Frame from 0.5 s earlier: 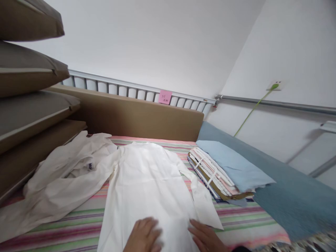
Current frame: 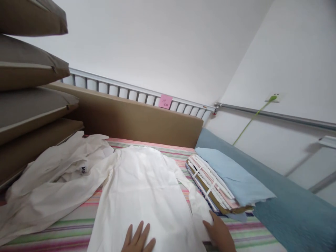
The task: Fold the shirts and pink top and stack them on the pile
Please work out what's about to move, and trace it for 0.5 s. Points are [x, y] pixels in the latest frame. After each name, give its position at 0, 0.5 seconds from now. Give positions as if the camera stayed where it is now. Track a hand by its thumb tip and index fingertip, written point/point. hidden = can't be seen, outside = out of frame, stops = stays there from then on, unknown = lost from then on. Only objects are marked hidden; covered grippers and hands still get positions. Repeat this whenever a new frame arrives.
left hand: outside/[155, 238] [146, 228]/[148, 213]
right hand: [206, 218]/[207, 211] [193, 158]/[193, 158]

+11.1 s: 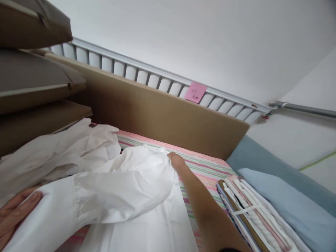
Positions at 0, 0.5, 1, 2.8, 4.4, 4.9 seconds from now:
white long-sleeved shirt: [144, 203] [147, 210] [143, 211] [139, 244] [142, 237] [142, 243]
right hand: [167, 159]/[168, 156] [168, 159]/[169, 154] [152, 166]/[155, 169] [184, 190]/[183, 187] unknown

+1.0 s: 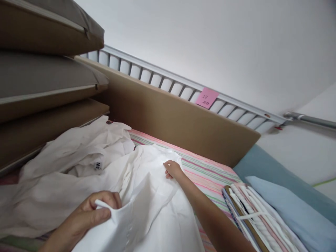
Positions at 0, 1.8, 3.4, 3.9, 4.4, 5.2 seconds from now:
white long-sleeved shirt: [152, 203] [151, 229] [153, 224] [155, 227] outside outside
right hand: [162, 164]/[164, 167] [191, 189]/[190, 186] unknown

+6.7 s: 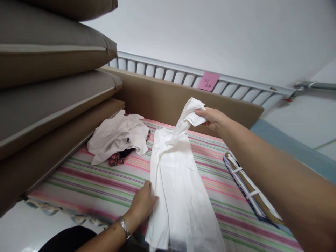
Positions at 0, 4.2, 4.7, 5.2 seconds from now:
white long-sleeved shirt: [177, 182] [173, 174] [173, 173] [175, 169]
right hand: [194, 113]/[194, 110] [202, 163]/[200, 155] [204, 154]/[204, 154] [229, 135]/[224, 136]

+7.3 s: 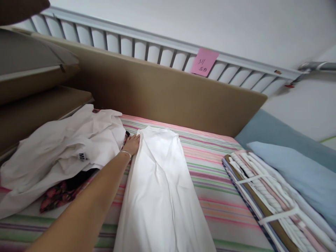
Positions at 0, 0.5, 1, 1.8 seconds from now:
white long-sleeved shirt: [160, 185] [160, 185] [153, 190] [154, 191]
left hand: [139, 142]/[142, 137] [100, 239]/[106, 218] outside outside

